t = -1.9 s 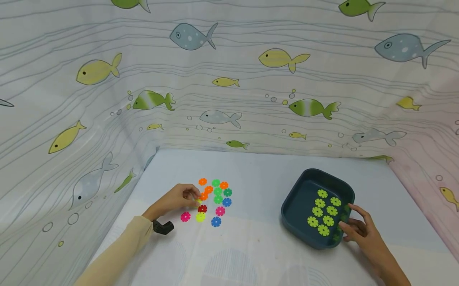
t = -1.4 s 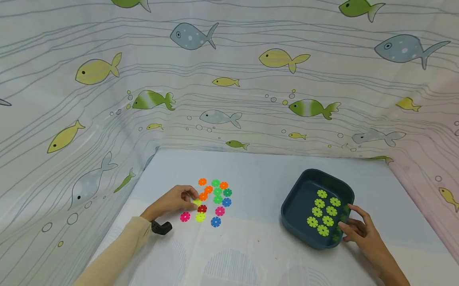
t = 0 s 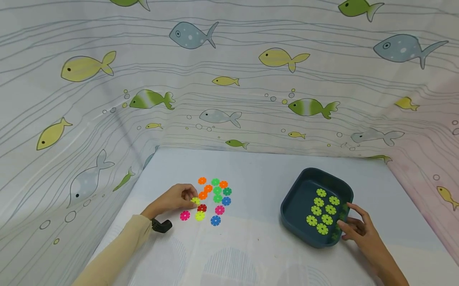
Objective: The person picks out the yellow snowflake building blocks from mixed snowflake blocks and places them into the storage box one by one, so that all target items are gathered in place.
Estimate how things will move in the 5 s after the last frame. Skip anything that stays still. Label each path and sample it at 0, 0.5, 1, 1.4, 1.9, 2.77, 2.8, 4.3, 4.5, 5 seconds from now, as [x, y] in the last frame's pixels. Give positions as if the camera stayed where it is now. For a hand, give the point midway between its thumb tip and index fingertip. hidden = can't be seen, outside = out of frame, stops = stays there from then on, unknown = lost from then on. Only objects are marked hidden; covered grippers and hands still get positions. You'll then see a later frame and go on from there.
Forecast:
yellow snowflake block: [196, 201] [196, 200] [200, 198] [204, 194] [213, 194] [227, 191] [227, 191] [276, 187] [284, 187] [297, 190]
left hand: [192, 203] [193, 200] [196, 199] [201, 196] [209, 194] [222, 192] [223, 192] [273, 187] [280, 188] [294, 191]

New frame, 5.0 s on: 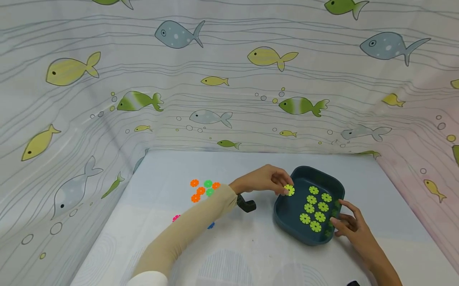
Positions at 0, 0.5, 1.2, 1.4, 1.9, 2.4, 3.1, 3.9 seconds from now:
yellow snowflake block: [289, 190] [301, 197] [309, 211] [309, 213] [308, 221] [308, 226] [306, 232] [306, 233]
left hand: [287, 191] [299, 198] [308, 212] [309, 215] [307, 222] [307, 227] [305, 230] [306, 217]

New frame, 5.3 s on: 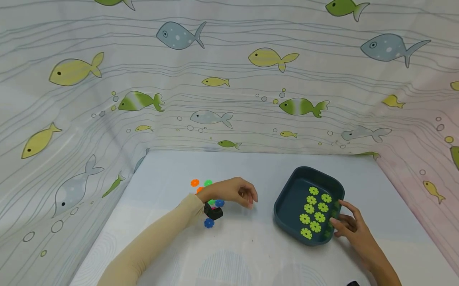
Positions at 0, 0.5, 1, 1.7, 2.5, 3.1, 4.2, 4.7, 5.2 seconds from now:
yellow snowflake block: [193, 219] [193, 219] [193, 219] [194, 218] [193, 218] [192, 217] [207, 205] [220, 202] [229, 197]
left hand: [250, 206] [229, 208] [208, 216] [191, 220] [190, 219] [190, 219] [204, 207] [217, 204] [226, 200]

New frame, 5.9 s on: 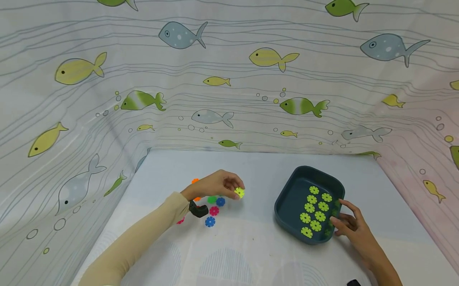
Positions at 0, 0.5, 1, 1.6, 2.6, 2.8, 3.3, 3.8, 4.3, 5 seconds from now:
yellow snowflake block: [240, 192] [248, 190] [256, 189] [270, 188] [293, 195] [297, 197] [306, 199] [304, 210] [304, 215] [296, 218]
left hand: [237, 195] [245, 193] [254, 191] [268, 191] [292, 198] [297, 199] [306, 202] [304, 213] [304, 218] [294, 223]

